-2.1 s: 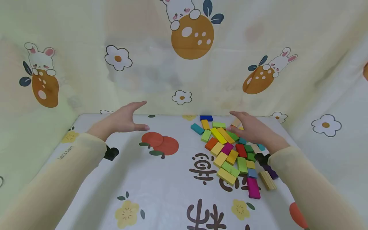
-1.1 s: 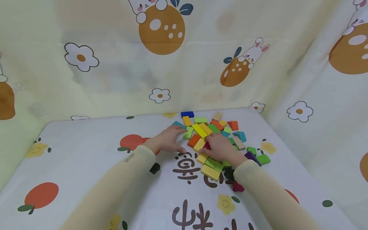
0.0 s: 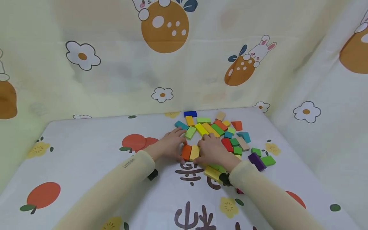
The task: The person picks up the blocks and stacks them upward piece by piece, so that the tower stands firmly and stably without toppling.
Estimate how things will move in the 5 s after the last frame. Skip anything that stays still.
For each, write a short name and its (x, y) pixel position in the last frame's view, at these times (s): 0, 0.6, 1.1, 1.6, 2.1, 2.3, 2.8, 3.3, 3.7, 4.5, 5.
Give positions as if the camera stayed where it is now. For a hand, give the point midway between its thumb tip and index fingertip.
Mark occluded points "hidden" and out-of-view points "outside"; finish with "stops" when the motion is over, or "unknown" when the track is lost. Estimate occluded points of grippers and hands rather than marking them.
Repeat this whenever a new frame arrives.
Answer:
red-orange block: (186, 152) (150, 168) (148, 170) stops
pale yellow block: (194, 153) (159, 167) (157, 169) stops
teal block: (181, 125) (181, 125) (181, 125) (181, 125) (181, 125) (181, 125) (181, 125) (182, 126) (184, 126) (159, 140) (133, 172)
light green block: (190, 132) (190, 132) (190, 132) (190, 132) (190, 132) (190, 132) (190, 132) (190, 133) (190, 134) (182, 149) (168, 168)
left hand: (192, 153) (157, 169) (155, 170) (155, 170) (154, 170) (155, 170) (163, 142) (185, 131) (188, 129) (164, 141) (139, 170)
right hand: (202, 155) (168, 166) (165, 167) (166, 167) (165, 168) (165, 168) (182, 146) (197, 134) (197, 136) (189, 149) (175, 166)

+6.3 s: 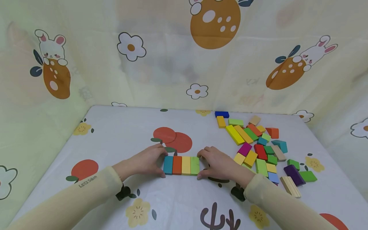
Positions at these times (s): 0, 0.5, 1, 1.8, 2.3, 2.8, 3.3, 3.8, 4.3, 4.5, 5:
golden yellow block: (221, 121) (221, 121) (221, 121) (221, 121) (221, 121) (221, 121) (220, 121) (204, 135) (201, 141) (193, 143) (176, 151)
right hand: (203, 166) (203, 166) (203, 166) (204, 165) (204, 165) (213, 146) (227, 126) (214, 136) (213, 140) (205, 143) (189, 150)

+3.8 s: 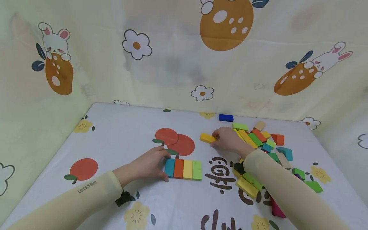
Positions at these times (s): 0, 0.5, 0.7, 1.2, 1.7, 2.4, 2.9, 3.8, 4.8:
golden yellow block: (208, 138) (205, 144) (195, 146) (179, 153) (176, 154) stops
dark blue block: (226, 118) (226, 118) (226, 118) (226, 118) (226, 118) (226, 118) (226, 118) (226, 118) (204, 143)
right hand: (217, 140) (216, 144) (208, 146) (192, 153) (189, 153) (187, 153) (197, 144) (236, 119) (215, 142)

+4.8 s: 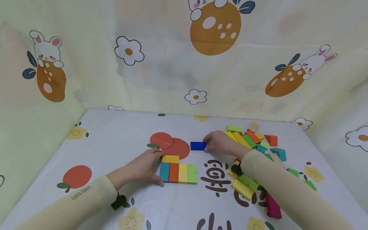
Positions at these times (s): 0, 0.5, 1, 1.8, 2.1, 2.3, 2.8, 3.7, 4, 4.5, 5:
dark blue block: (198, 146) (191, 157) (188, 159) stops
light green block with dark marks: hidden hidden hidden hidden hidden hidden (248, 181) (247, 183) (248, 180) (202, 193) (184, 193)
right hand: (209, 144) (203, 155) (200, 158) (200, 158) (200, 157) (204, 153) (244, 157) (257, 185) (259, 182) (216, 190) (199, 193)

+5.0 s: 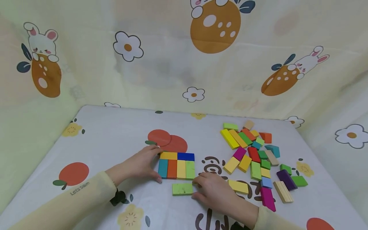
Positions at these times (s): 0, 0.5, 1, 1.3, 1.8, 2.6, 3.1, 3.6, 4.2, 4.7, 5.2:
light green block with dark marks: (182, 189) (171, 188) (167, 184) stops
light yellow block: (239, 187) (239, 187) (239, 187) (239, 187) (239, 187) (239, 187) (239, 187) (239, 187) (237, 186) (236, 186) (207, 187)
right hand: (197, 189) (186, 193) (182, 191) (182, 191) (182, 191) (199, 183) (186, 190) (199, 184) (240, 183) (246, 189) (218, 186)

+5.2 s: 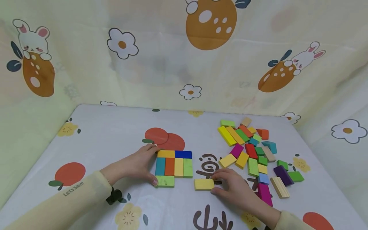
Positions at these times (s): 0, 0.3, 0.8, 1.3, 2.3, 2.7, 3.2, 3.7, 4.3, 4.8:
light yellow block: (204, 185) (193, 184) (185, 182) stops
right hand: (215, 183) (205, 183) (198, 182) (197, 183) (197, 183) (197, 184) (197, 183) (200, 165) (198, 157) (197, 158)

